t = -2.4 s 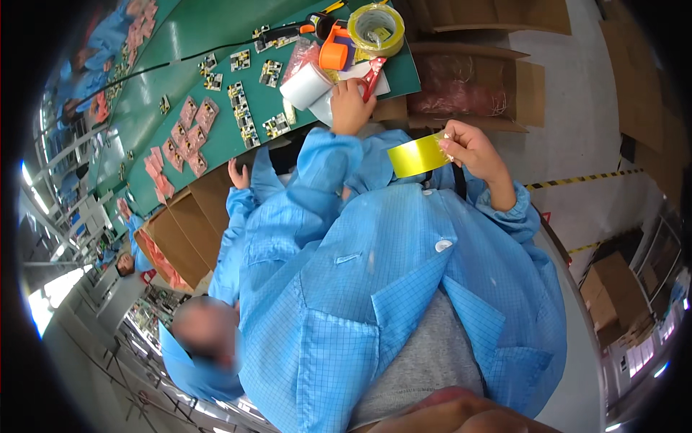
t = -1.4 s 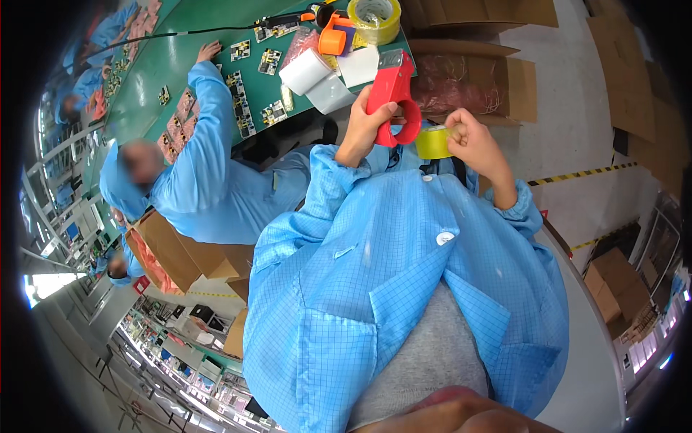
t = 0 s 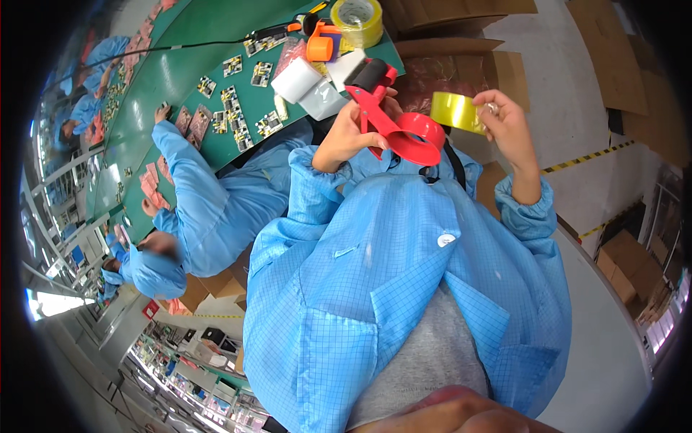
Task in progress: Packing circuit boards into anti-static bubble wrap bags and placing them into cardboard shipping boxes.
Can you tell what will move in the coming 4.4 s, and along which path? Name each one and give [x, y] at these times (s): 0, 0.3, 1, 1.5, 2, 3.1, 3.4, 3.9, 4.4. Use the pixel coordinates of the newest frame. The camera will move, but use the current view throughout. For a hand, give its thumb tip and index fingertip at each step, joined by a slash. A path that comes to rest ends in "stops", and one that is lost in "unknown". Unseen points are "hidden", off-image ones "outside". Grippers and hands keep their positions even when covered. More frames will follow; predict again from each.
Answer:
yellowish packing tape roll: [458, 113] [451, 95] [444, 146] [445, 186] [429, 179] [433, 172] [430, 158] [441, 158] [442, 154]
red tape dispenser: [391, 117] [387, 114] [384, 127] [410, 134] [407, 144] [404, 150] [403, 139] [416, 137] [417, 131]
left hand: [390, 148]/[392, 90] [387, 150]/[385, 82] [364, 134]/[409, 91] [405, 141]/[428, 120] [407, 159]/[432, 122] [405, 168]/[424, 122] [408, 157]/[420, 117] [419, 151]/[429, 132] [425, 146]/[431, 124]
right hand: [479, 110]/[472, 104] [488, 94]/[483, 88] [473, 132]/[473, 114] [486, 160]/[482, 133] [452, 164]/[455, 149] [446, 144]/[448, 145] [460, 137]/[463, 137] [469, 128]/[474, 128] [473, 130]/[478, 133]

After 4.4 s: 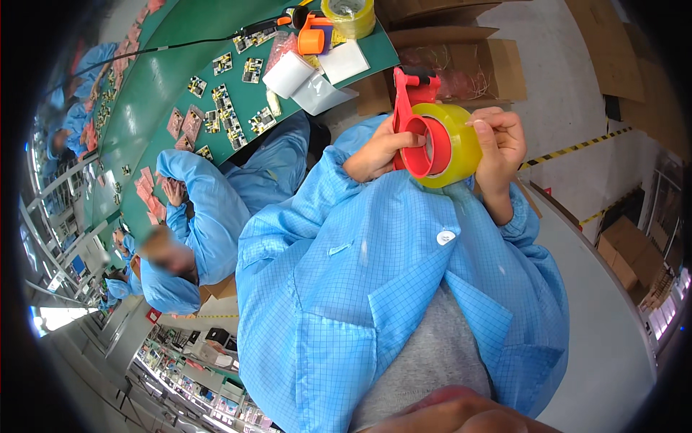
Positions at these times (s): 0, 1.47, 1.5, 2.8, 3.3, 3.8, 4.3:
yellowish packing tape roll: [444, 145] [497, 147] [496, 147] [442, 109] [423, 103] [412, 133] [483, 177]
red tape dispenser: [417, 121] [364, 55] [363, 55] hidden [357, 58] stops
orange and blue tape dispenser: [314, 37] [314, 37] [314, 37] [348, 53] [404, 68] [400, 88] [484, 141]
left hand: [426, 136]/[431, 113] [346, 57]/[346, 53] [347, 56]/[346, 51] [369, 88]/[346, 67] [401, 118]/[402, 88] [389, 126]/[353, 74] [479, 158]/[477, 114]
right hand: [476, 120]/[481, 122] [524, 140]/[528, 142] [523, 139]/[527, 141] [466, 85]/[472, 82] [440, 87]/[450, 83] [427, 131]/[436, 128] [491, 157]/[499, 154]

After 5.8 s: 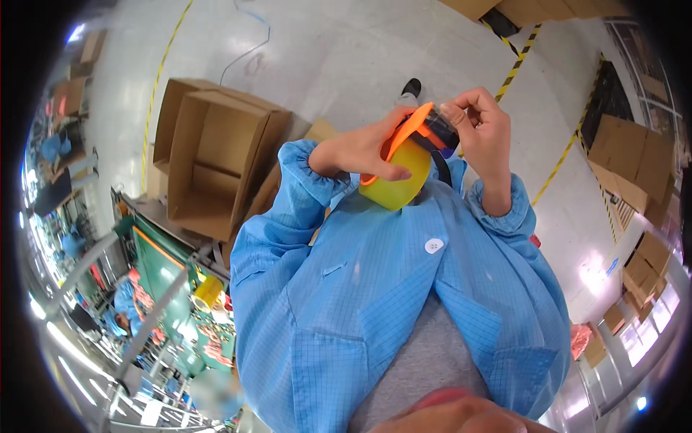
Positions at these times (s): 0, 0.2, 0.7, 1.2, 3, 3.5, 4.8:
yellowish packing tape roll: [396, 176] [431, 95] outside outside hidden outside [452, 94]
orange and blue tape dispenser: [415, 139] [451, 63] outside outside hidden outside [437, 127]
cardboard box with dividers: hidden hidden hidden hidden hidden outside [299, 229]
left hand: [408, 175]/[425, 116] [444, 91]/[455, 51] outside unknown
right hand: [448, 103]/[458, 107] [478, 35]/[489, 41] outside unknown

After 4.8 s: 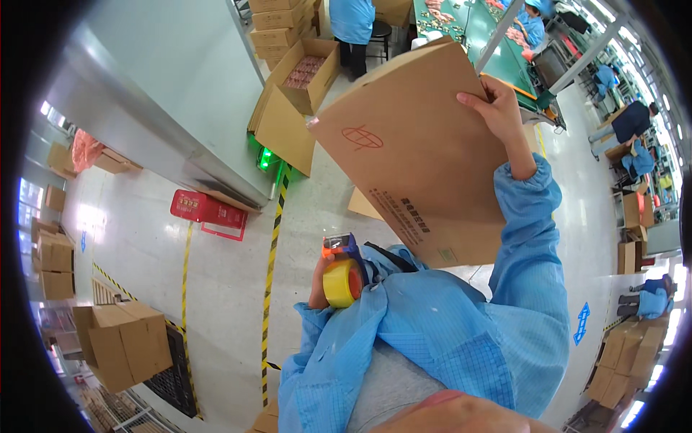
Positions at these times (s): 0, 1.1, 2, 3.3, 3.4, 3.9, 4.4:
yellowish packing tape roll: [343, 283] [378, 215] [387, 205] [387, 207] stops
orange and blue tape dispenser: [342, 254] [371, 189] [383, 180] [382, 182] [382, 183] [381, 185] [376, 186]
cardboard box with dividers: [416, 157] [372, 135] [368, 139] [369, 139] [369, 138] [372, 138] [404, 113]
left hand: [331, 259]/[345, 254] [363, 189]/[368, 184] [380, 178]/[358, 165] [376, 182]/[366, 173] [377, 181]/[366, 173] [377, 185]/[367, 177] [371, 185]/[362, 178]
right hand: [460, 95]/[481, 102] [408, 136]/[422, 127] [397, 163]/[402, 154] [397, 160]/[406, 150] [397, 160]/[406, 150] [414, 119]/[427, 111] [421, 55]/[429, 55]

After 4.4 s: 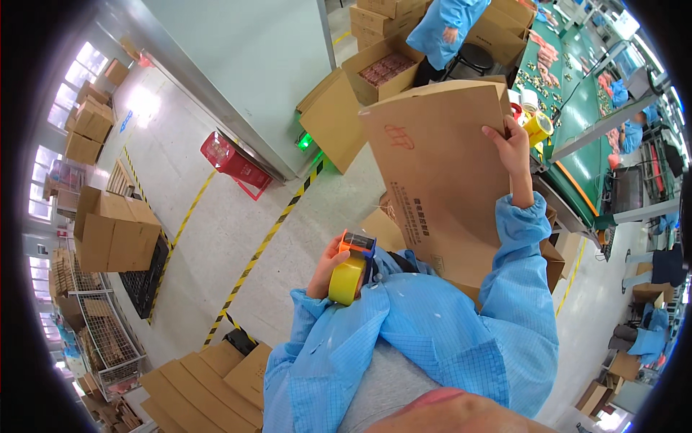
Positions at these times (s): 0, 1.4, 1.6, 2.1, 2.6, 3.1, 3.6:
yellowish packing tape roll: [347, 279] [340, 288] [339, 291] [335, 284] [332, 274] [277, 289] [253, 277]
orange and blue tape dispenser: [356, 252] [346, 260] [346, 263] [344, 258] [357, 255] [295, 269] [269, 256]
cardboard box with dividers: [446, 173] [418, 155] [413, 146] [428, 97] stops
left hand: [347, 252]/[351, 234] [338, 262]/[340, 248] [337, 264]/[338, 251] [334, 256]/[338, 246] [352, 250]/[362, 236] [288, 266]/[301, 258] [260, 255]/[275, 243]
right hand: [485, 128]/[495, 132] [438, 83]/[445, 81] [414, 75]/[422, 73] [377, 140]/[376, 140] [470, 328]/[475, 329] outside/[207, 416] outside/[242, 418]

